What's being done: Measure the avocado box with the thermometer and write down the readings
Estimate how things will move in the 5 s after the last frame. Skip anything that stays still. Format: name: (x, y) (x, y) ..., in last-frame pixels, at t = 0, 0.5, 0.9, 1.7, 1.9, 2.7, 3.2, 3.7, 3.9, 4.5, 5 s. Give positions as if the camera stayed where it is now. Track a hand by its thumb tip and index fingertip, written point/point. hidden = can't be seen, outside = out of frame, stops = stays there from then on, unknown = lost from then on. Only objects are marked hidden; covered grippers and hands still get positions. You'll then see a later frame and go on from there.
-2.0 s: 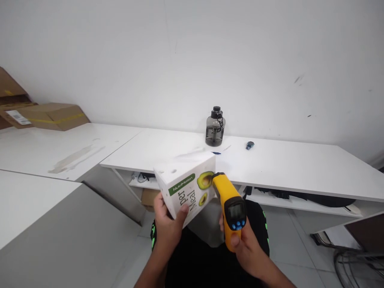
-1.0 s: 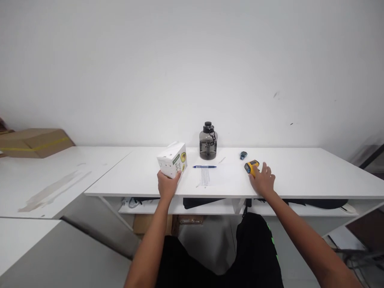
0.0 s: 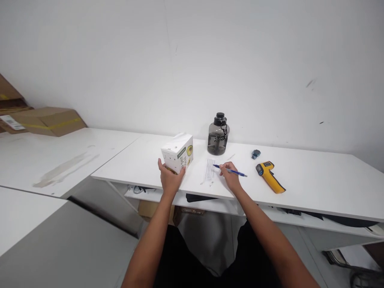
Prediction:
blue pen: (230, 170) (226, 171) (225, 169) (224, 169) (224, 170) (225, 169) (225, 168) (225, 168) (229, 168) (212, 167) (214, 170)
left hand: (184, 167)/(158, 158) (183, 167)/(159, 158) (184, 167)/(161, 158) (184, 167)/(165, 158) stops
right hand: (220, 166)/(223, 169) (214, 171)/(213, 169) (215, 172)/(216, 176) (216, 172)/(216, 176) (215, 173)/(216, 177) (216, 172)/(216, 177) (216, 171)/(217, 176) (216, 172)/(217, 176) (219, 167)/(218, 169) (221, 168)/(219, 162) (226, 167)/(222, 162)

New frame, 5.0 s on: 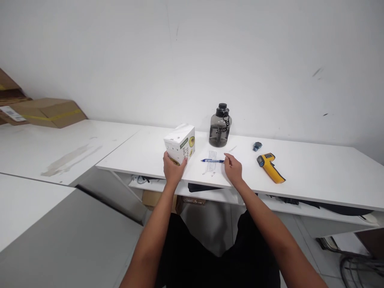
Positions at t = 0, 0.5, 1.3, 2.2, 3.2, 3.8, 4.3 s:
white avocado meal box: (180, 143) (181, 144) (187, 173) (212, 200) (171, 149) (169, 146) (170, 146)
yellow infrared thermometer: (270, 166) (268, 163) (264, 184) (253, 234) (267, 208) (258, 197) (267, 172)
left hand: (186, 159)/(168, 150) (186, 158)/(168, 151) (181, 184)/(176, 177) (201, 224)/(194, 199) (180, 160)/(162, 157) stops
right hand: (228, 158)/(223, 154) (261, 165)/(271, 164) (259, 197)/(260, 194) (253, 260)/(243, 234) (260, 223)/(254, 204) (249, 212)/(247, 200) (259, 186)/(269, 173)

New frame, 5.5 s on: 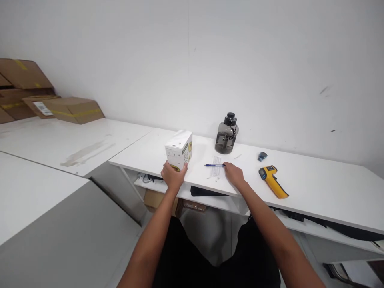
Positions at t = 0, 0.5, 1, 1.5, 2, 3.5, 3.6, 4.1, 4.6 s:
blue pen: (215, 165) (234, 171) stops
right hand: (226, 167)/(224, 165) (224, 166)/(224, 174) stops

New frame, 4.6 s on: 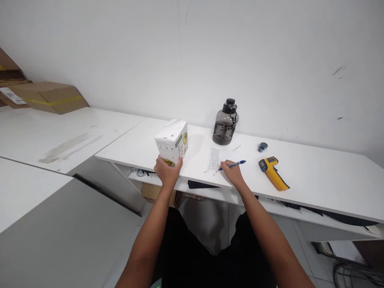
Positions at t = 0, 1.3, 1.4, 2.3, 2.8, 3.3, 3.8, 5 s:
white avocado meal box: (172, 141) (172, 141) (171, 142) (175, 143) (203, 211) (204, 223) (204, 227) (186, 137)
yellow infrared thermometer: (272, 172) (272, 172) (272, 172) (269, 165) (252, 213) (242, 238) (244, 240) (266, 159)
blue pen: (232, 165) (221, 167) (221, 163) (228, 161) stops
white sheet of paper: (221, 160) (224, 174) (225, 174) (228, 174) stops
left hand: (180, 159)/(162, 153) (179, 158)/(163, 153) (180, 158)/(163, 153) (180, 160)/(165, 154) (190, 220)/(189, 206) (196, 242)/(184, 223) (198, 247)/(185, 224) (191, 153)/(178, 148)
right hand: (222, 160)/(223, 169) (230, 171)/(228, 166) (231, 169)/(229, 165) (262, 171)/(271, 168) (258, 234)/(248, 215) (249, 262)/(245, 240) (249, 267)/(246, 240) (261, 163)/(268, 155)

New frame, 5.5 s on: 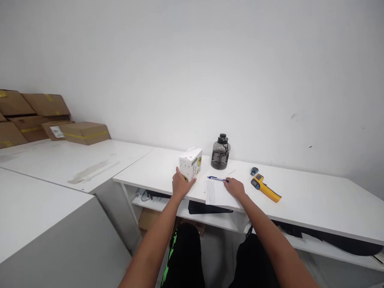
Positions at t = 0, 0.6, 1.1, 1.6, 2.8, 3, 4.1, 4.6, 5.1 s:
blue pen: (218, 178) (233, 174) (231, 183) (231, 179) (226, 177) (226, 177) (228, 175) (226, 184) (220, 187)
white sheet of paper: (220, 191) (226, 204) (227, 203) (227, 198) (224, 199) (225, 199) (224, 198) (223, 206) (220, 208)
left hand: (195, 178)/(177, 167) (216, 206)/(214, 193) (213, 200)/(216, 195) (212, 201)/(215, 195) (214, 203)/(215, 196) (213, 203)/(215, 196) stops
right hand: (226, 181)/(227, 179) (231, 183)/(231, 184) (219, 183)/(220, 187) (219, 185)/(223, 191) (219, 185)/(223, 191) (219, 184)/(223, 191) (222, 177)/(221, 185) (220, 179)/(219, 183) (218, 181)/(220, 187)

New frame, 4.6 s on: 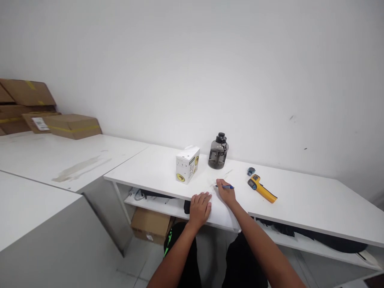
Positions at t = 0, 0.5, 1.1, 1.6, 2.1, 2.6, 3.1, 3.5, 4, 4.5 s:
white avocado meal box: (188, 164) (188, 164) (188, 164) (188, 164) (188, 164) (187, 160) (189, 169) (194, 182) (209, 200) (214, 200)
yellow infrared thermometer: (261, 188) (261, 188) (261, 188) (261, 188) (261, 188) (255, 182) (232, 174) (217, 185) (244, 219) (254, 224)
blue pen: (225, 186) (219, 189) (220, 186) (222, 183) (219, 181) (219, 181) (219, 181) (219, 181) hidden hidden
white sheet of paper: (221, 208) (217, 209) (217, 207) (220, 205) (222, 199) (225, 196) (225, 196) (225, 196) hidden hidden
left hand: (209, 203)/(211, 195) (207, 203)/(211, 195) (206, 202)/(211, 195) (207, 202)/(211, 195) (209, 188)/(212, 186) (191, 168)/(174, 159) (186, 167)/(182, 167) (188, 181)/(183, 178) (203, 207)/(193, 195) (208, 206)/(198, 194)
right hand: (218, 180)/(216, 184) (216, 182)/(217, 187) (216, 182)/(218, 188) (215, 180)/(218, 186) (226, 180)/(218, 172) (253, 186)/(259, 187) (233, 176)/(231, 177) (217, 192)/(214, 188) (245, 231)/(236, 217) (255, 237)/(244, 220)

